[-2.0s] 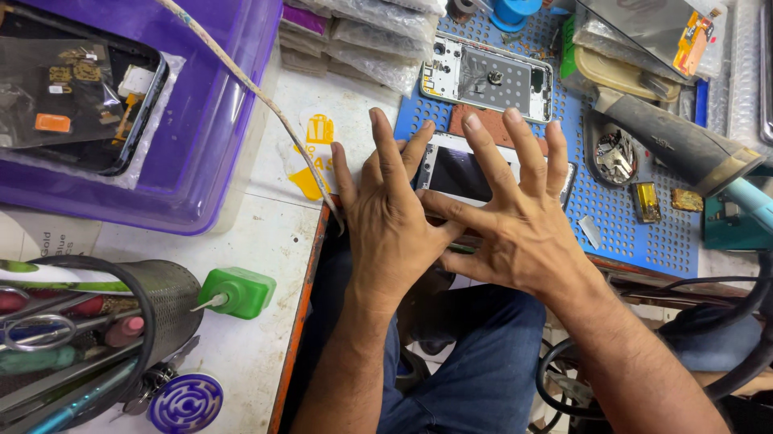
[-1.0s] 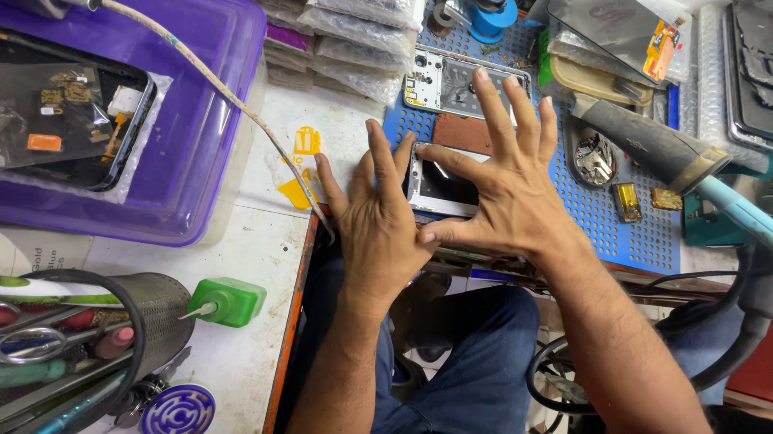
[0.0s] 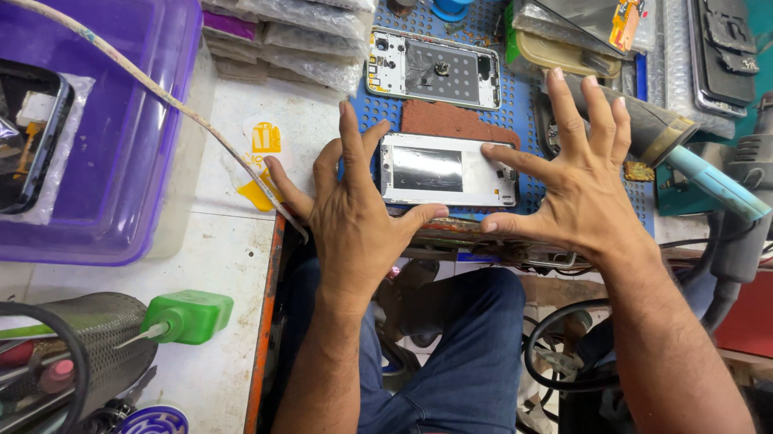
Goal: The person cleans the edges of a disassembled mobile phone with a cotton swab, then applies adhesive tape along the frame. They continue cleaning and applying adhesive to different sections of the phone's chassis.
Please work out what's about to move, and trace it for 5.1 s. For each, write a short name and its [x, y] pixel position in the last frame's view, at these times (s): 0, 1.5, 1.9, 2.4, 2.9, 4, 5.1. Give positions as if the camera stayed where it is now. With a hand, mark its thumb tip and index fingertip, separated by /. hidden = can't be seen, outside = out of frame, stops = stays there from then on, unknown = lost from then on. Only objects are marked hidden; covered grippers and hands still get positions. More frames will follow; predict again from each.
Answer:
small metal blade: hidden [558, 146] [526, 144] [520, 141] [518, 142] [510, 143] [512, 218]
left hand: [444, 212]/[335, 110] [440, 215]/[359, 106] [442, 215]/[364, 105] [443, 212]/[367, 107] [442, 213]/[367, 110] [442, 216]/[369, 113] [439, 215]/[346, 112]
right hand: [477, 236]/[490, 156] [554, 162]/[546, 147] [526, 153]/[529, 136] [520, 148]/[524, 135] [519, 149]/[521, 137] [503, 153]/[511, 137] [517, 227]/[518, 206]

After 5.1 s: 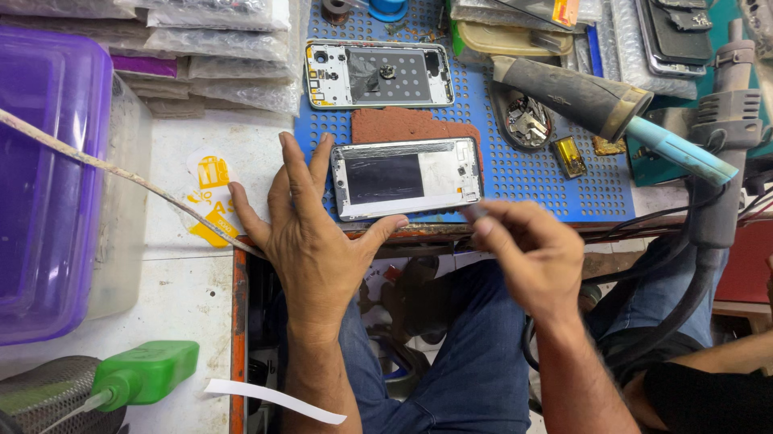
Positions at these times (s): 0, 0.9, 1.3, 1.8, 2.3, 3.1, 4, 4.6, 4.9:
small metal blade: [472, 213] [468, 180] [461, 180] stops
left hand: [403, 219]/[277, 136] [406, 220]/[286, 137] [403, 221]/[286, 135] [402, 221]/[288, 135] [403, 221]/[290, 137] stops
right hand: [484, 220]/[482, 199] [481, 185]/[469, 172] [476, 184]/[465, 173] [475, 181]/[461, 175] [474, 180]/[461, 176] [473, 181]/[461, 178] [472, 179]/[460, 176] [473, 175]/[462, 171] [470, 182]/[460, 180]

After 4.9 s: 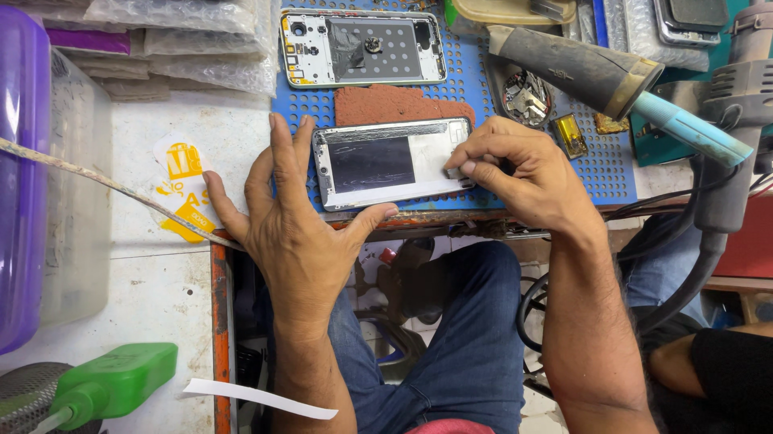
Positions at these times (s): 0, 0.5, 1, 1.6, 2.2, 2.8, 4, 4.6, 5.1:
small metal blade: [455, 171] [446, 170] [422, 178] [499, 280] [522, 213] hidden [534, 202] [534, 202] hidden
white tape backing strip: [393, 192] [393, 192] [372, 198] [415, 323] [380, 341] outside hidden hidden hidden
B-7000 glue tube: hidden hidden hidden hidden hidden outside [407, 376] [450, 296] [394, 190]
left hand: [394, 210]/[268, 118] [393, 211]/[268, 118] [390, 213]/[260, 121] [395, 228]/[246, 134] [401, 257]/[246, 158] [396, 249]/[250, 166] [227, 386]/[266, 304] [341, 317]/[321, 283] [307, 234]/[306, 221]
right hand: [466, 168]/[455, 165] [459, 171]/[450, 159] [423, 186]/[425, 167] [511, 285]/[510, 270] [542, 233]/[544, 223] outside [505, 344]/[460, 310] [444, 317]/[434, 267] [403, 215]/[397, 165]

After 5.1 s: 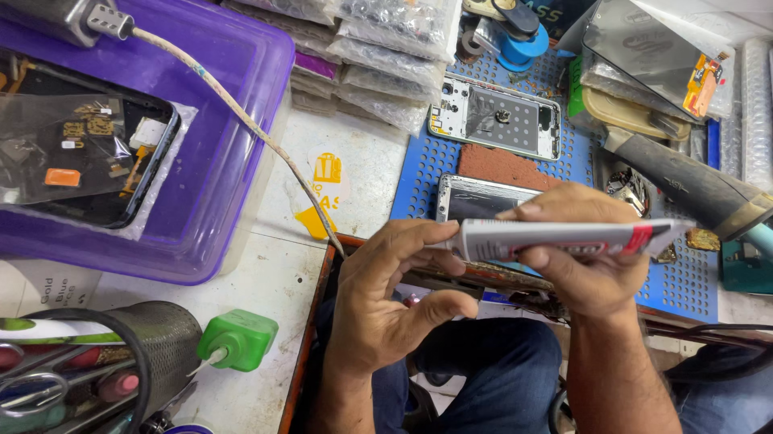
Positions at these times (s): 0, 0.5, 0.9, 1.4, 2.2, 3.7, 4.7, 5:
white phone chassis with black panel: [489, 200] [489, 200] [489, 200] [499, 228] stops
B-7000 glue tube: [562, 239] [570, 177] [530, 201] [529, 181] [524, 175] [520, 182] [520, 192] [521, 194]
left hand: [440, 258]/[435, 247] [363, 240]/[368, 213] [485, 283]/[408, 178] [484, 271]/[428, 182] [483, 270]/[427, 181] stops
right hand: [527, 262]/[529, 218] [547, 196]/[547, 169] [513, 232]/[508, 207] [509, 198]/[515, 181] [505, 194]/[509, 177] [506, 199]/[511, 182] [505, 209]/[512, 191] [506, 208]/[510, 195]

